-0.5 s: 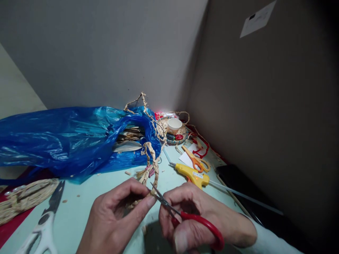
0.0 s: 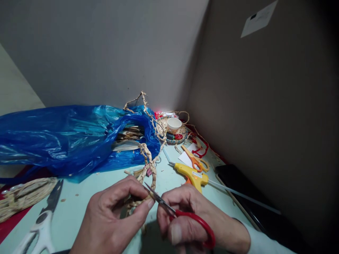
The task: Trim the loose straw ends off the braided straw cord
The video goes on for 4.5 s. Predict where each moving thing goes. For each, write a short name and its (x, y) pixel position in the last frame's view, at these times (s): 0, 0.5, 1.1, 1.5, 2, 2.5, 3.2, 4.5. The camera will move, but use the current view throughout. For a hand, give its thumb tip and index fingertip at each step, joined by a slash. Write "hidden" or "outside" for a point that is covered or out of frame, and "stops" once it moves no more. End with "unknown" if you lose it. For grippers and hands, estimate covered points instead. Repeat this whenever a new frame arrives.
red-handled scissors: (178, 214) (182, 193) (183, 192) (182, 200) (186, 186) (168, 193) (168, 194) (173, 203)
braided straw cord: (150, 180) (160, 183) (161, 184) (156, 182) (151, 178) (157, 180) (159, 182) (157, 187)
left hand: (151, 200)/(153, 211) (156, 200)/(157, 195) (157, 195)/(157, 202) (152, 190)/(148, 191) (152, 184)/(145, 181) (157, 194)/(152, 189) (161, 192)/(153, 191) (156, 194)/(151, 189)
right hand: (161, 235)/(163, 232) (159, 213)/(161, 189) (159, 199)/(167, 196) (163, 196)/(173, 199) (179, 175)/(178, 176) (167, 186)/(166, 184) (166, 193)/(174, 197) (164, 216)/(177, 203)

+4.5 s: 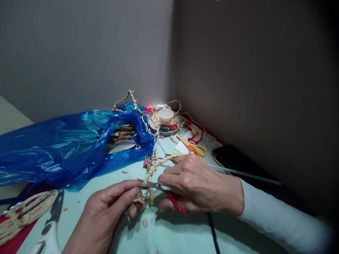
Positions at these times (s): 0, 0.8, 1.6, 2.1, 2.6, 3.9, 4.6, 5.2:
red-handled scissors: (167, 193) (171, 183) (172, 164) (172, 167) (171, 188) (166, 196) (166, 198) (169, 182)
braided straw cord: (149, 181) (146, 179) (156, 183) (151, 174) (146, 173) (147, 178) (149, 179) (144, 181)
left hand: (147, 188)/(144, 184) (146, 182)/(143, 174) (150, 195)/(156, 190) (149, 185)/(148, 177) (141, 181)/(143, 171) (143, 188)/(145, 178) (147, 188)/(150, 183) (143, 182)/(143, 174)
right hand: (159, 207)/(172, 193) (156, 192)/(163, 185) (153, 169)/(154, 163) (158, 169)/(157, 156) (161, 193)/(170, 185) (152, 205)/(162, 198) (151, 216)/(164, 199) (149, 199)/(152, 188)

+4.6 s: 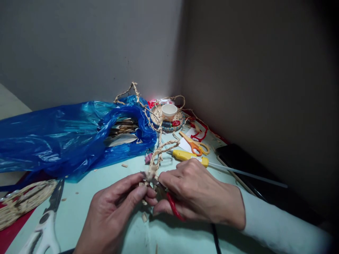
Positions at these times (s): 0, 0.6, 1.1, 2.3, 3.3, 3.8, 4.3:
red-handled scissors: (168, 195) (172, 179) (178, 186) (183, 161) (158, 185) (158, 181) (163, 190)
braided straw cord: (151, 174) (146, 177) (141, 179) (147, 172) (142, 176) hidden hidden
left hand: (148, 184)/(152, 178) (145, 179)/(145, 170) (133, 168)/(134, 164) (140, 173)/(138, 187) (145, 177)/(142, 187) unknown
right hand: (152, 213)/(165, 195) (150, 196)/(153, 184) (162, 187)/(165, 190) (162, 166)/(166, 169) (169, 180)/(167, 188) (170, 181)/(171, 191) (153, 197)/(168, 200)

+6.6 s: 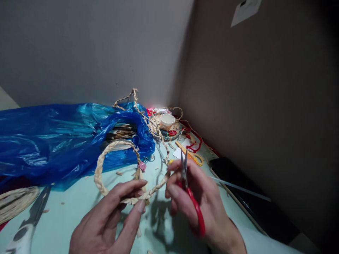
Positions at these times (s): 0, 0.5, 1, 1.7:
red-handled scissors: (188, 190) (180, 180) (178, 186) (177, 184)
braided straw cord: (144, 195) (141, 185) (143, 192) (147, 183)
right hand: (165, 187)/(166, 176) (158, 182)/(167, 185) (160, 186)/(164, 189) (167, 180)/(164, 181)

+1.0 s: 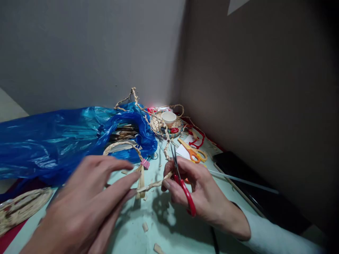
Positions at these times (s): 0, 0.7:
braided straw cord: (146, 188) (150, 180)
left hand: (129, 195)/(136, 175) (147, 186)/(146, 180)
right hand: (162, 182)/(167, 185) (169, 176)/(167, 177)

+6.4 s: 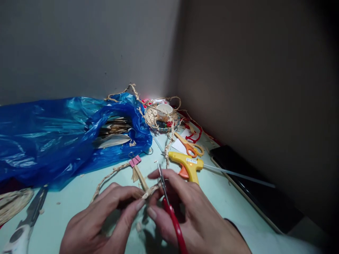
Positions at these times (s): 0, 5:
red-handled scissors: (169, 207) (191, 182)
left hand: (141, 197)/(141, 195) (143, 224)/(159, 204)
right hand: (149, 218)/(149, 189) (164, 187)/(172, 171)

